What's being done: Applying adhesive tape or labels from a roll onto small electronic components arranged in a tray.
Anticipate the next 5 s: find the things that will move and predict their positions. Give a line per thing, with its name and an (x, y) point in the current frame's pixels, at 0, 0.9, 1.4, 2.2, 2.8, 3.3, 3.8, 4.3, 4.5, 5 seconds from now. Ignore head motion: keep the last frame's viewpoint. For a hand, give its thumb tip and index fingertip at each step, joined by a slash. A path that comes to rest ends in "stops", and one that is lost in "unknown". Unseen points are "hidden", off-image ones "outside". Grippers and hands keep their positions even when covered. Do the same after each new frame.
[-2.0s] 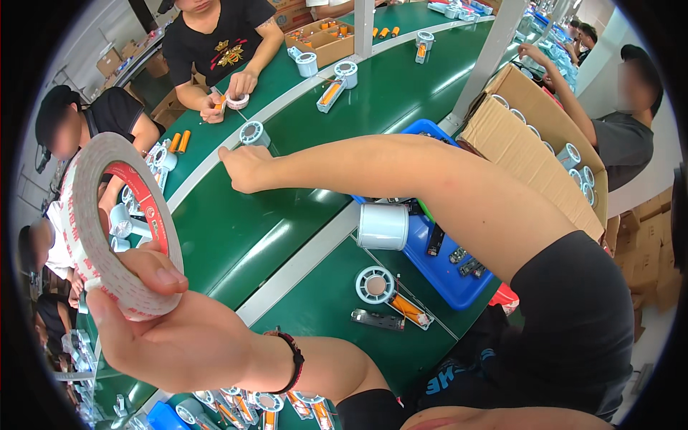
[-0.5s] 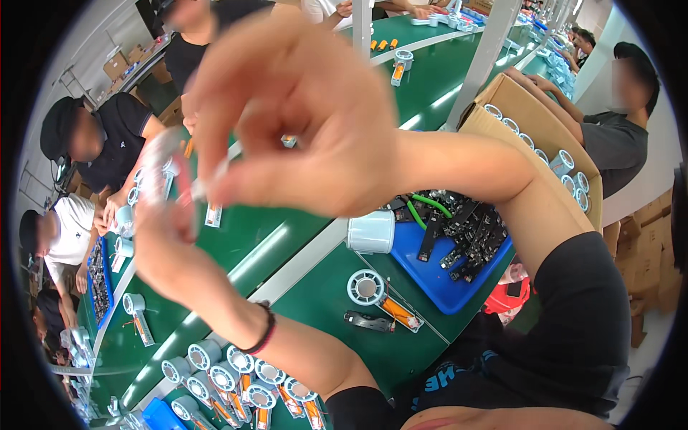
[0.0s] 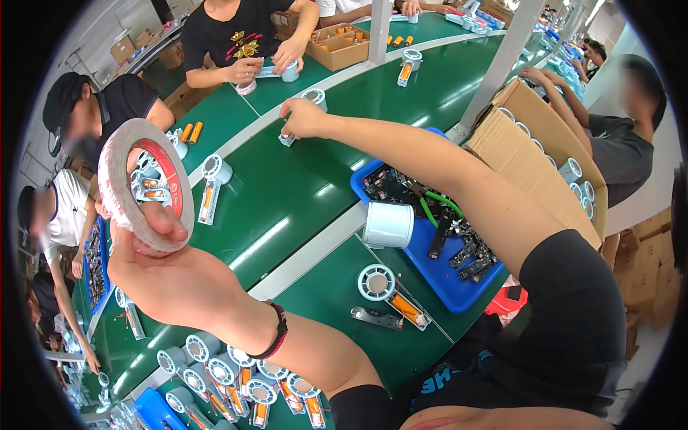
white tape roll with red print: (146, 187) (156, 181) (260, 128) (286, 109) (246, 114) (228, 111) (222, 118) (199, 134) (224, 135) (206, 122)
left hand: (118, 237)/(136, 212) (133, 219)/(139, 182) (274, 127)/(243, 102) (306, 134)/(292, 96) (223, 136)/(229, 97) (211, 132)/(217, 96) (203, 136)/(210, 102) (183, 157)/(189, 116) (206, 147)/(213, 103) (233, 131)/(211, 105)
right hand: (283, 135)/(284, 120) (259, 127)/(253, 123) (301, 110)/(276, 91) (327, 137)/(328, 119) (348, 90)/(346, 77) (334, 107)/(334, 96) (325, 113)/(326, 94) (322, 96)/(322, 90) (289, 72)/(285, 63) (249, 128)/(234, 113)

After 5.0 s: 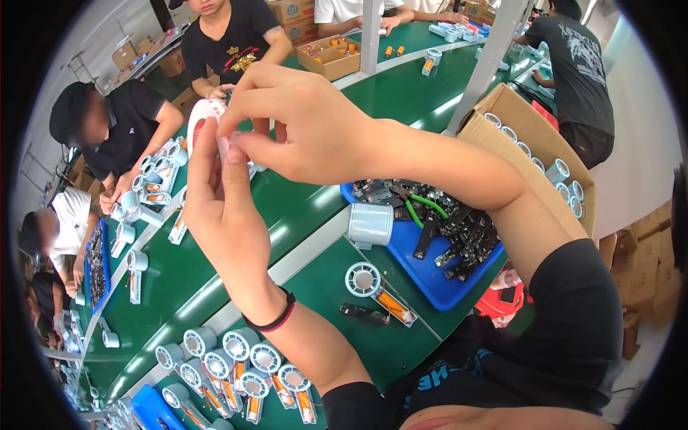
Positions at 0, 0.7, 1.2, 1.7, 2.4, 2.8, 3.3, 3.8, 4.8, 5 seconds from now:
white tape roll with red print: (210, 138) (133, 260) (132, 274) (130, 273) (282, 130) (316, 147) (365, 139) (377, 147) (188, 194) (175, 208)
left hand: (232, 145)/(213, 123) (124, 289)/(109, 266) (126, 305)/(112, 280) (122, 302)/(109, 277) (286, 139)/(279, 113) (325, 153)/(312, 133) (395, 169)/(375, 135) (401, 178)/(390, 145) (157, 273)/(144, 193) (143, 309)/(129, 220)
right hand: (245, 142)/(232, 131) (187, 197)/(183, 176) (209, 216)/(203, 205) (206, 206)/(207, 198) (363, 96)/(362, 87) (391, 145)/(389, 137) (414, 174)/(407, 140) (427, 170)/(443, 158) (350, 97)/(346, 89) (346, 100)/(342, 91)

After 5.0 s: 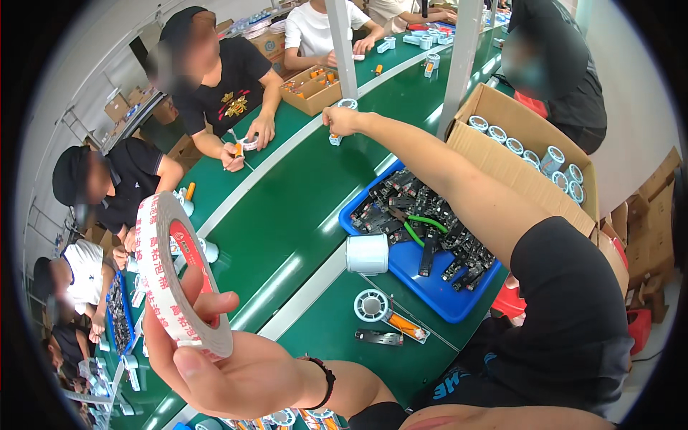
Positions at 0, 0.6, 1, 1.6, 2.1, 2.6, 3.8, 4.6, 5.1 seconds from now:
white tape roll with red print: (183, 275) (186, 277) (194, 270) (330, 186) (351, 175) (350, 171) (324, 186) (396, 192) (402, 194)
left hand: (169, 356)/(147, 288) (169, 363)/(148, 290) (174, 336)/(156, 278) (345, 206)/(328, 166) (375, 207)/(354, 169) (373, 203)/(352, 167) (318, 212)/(299, 183) (405, 230)/(391, 200) (416, 227)/(400, 200)
right hand: (332, 131)/(326, 123) (320, 147)/(314, 131) (321, 143)/(319, 138) (399, 230)/(386, 225) (396, 202)/(387, 171) (398, 200)/(403, 178) (379, 151)/(372, 131) (371, 170)/(382, 156) (374, 179)/(381, 164)

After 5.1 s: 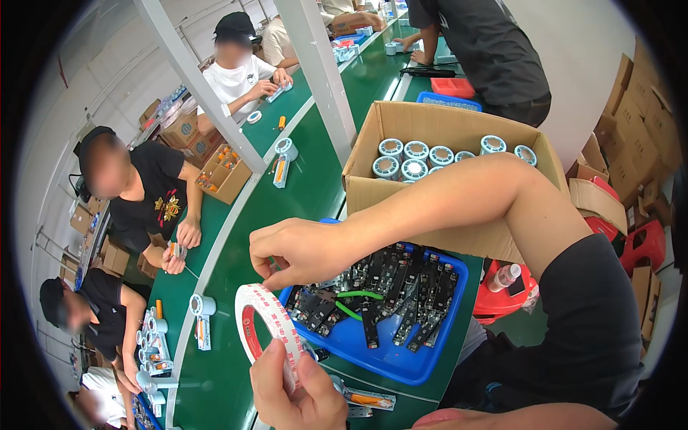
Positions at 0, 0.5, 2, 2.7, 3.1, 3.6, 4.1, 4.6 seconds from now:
white tape roll with red print: (270, 335) (257, 340) (131, 417) (138, 394) (205, 337) (229, 325) (243, 330) (218, 340)
left hand: (295, 364)/(270, 343) (292, 372)/(254, 336) outside/(118, 427) (166, 407)/(125, 379) (251, 350)/(200, 324) (285, 329)/(245, 304) (300, 358)/(269, 320) (256, 370)/(236, 338)
right hand: (271, 291)/(272, 273) (277, 293)/(276, 278) (258, 216)/(251, 208) (250, 220)/(243, 215) (278, 330)/(218, 325) (314, 327)/(278, 323) (318, 342)/(311, 344) (398, 382)/(405, 402)

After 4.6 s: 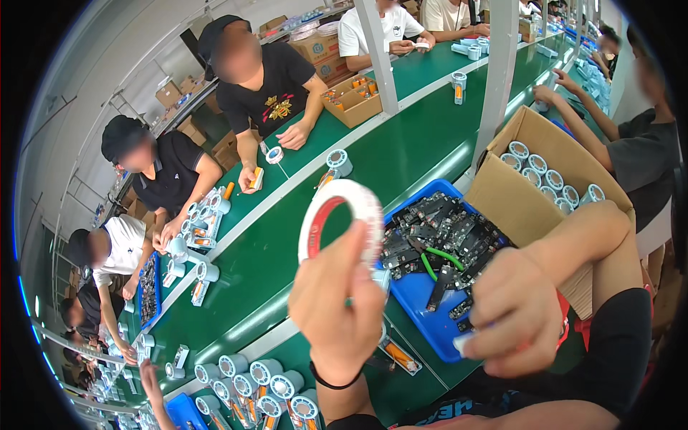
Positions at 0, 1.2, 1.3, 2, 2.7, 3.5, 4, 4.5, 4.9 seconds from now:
white tape roll with red print: (341, 232) (426, 231) (428, 227) (437, 254) (415, 253) (416, 255) (408, 263) stops
black circuit board: (382, 362) hidden hidden (377, 370) (369, 369) (378, 368) (368, 367) (377, 369) (374, 365)
left hand: (361, 274)/(362, 237) (433, 327)/(429, 305) (429, 337)/(424, 317) (380, 372)/(378, 357) (384, 357)/(366, 353) (392, 361)/(376, 354) (385, 362)/(374, 352) (380, 357)/(375, 348) (381, 359)/(369, 347)
right hand: (477, 331)/(484, 346) (413, 204)/(411, 143) (413, 201)/(410, 141) (427, 230)/(392, 214) (427, 236)/(393, 224) (417, 232)/(390, 211) (407, 266)/(390, 270) (395, 365)/(373, 359) (380, 351)/(369, 339)

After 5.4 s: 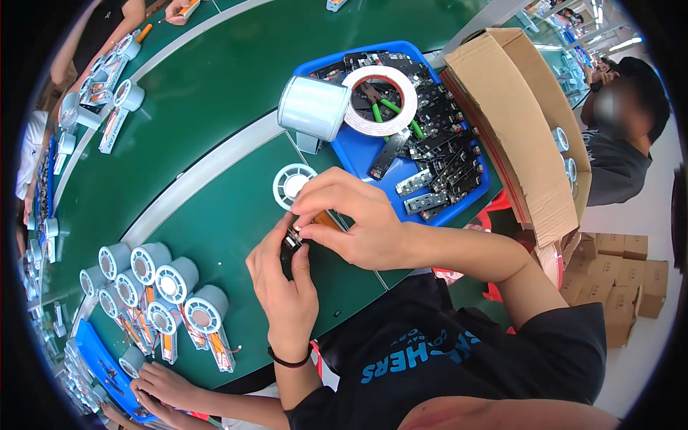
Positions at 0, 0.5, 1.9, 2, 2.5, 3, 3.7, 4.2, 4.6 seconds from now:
black circuit board: (290, 247) (295, 247) (314, 235) (317, 233) (318, 234) (320, 231) (315, 237) (313, 234) (301, 239)
left hand: (301, 247)/(285, 223) (303, 250)/(289, 228) (319, 244)/(308, 224) (318, 242)/(309, 222) (322, 236)/(310, 217) (326, 229)/(310, 210) (323, 232)/(307, 214) (326, 229)/(310, 211) (308, 233)/(300, 212)
right hand: (306, 233)/(300, 216) (312, 228)/(295, 223) (328, 233)/(316, 218) (328, 231)/(319, 216) (307, 82)/(305, 12) (245, 29)/(243, 17) (218, 52)/(212, 39) (212, 44)/(211, 36) (398, 49)/(386, 43)

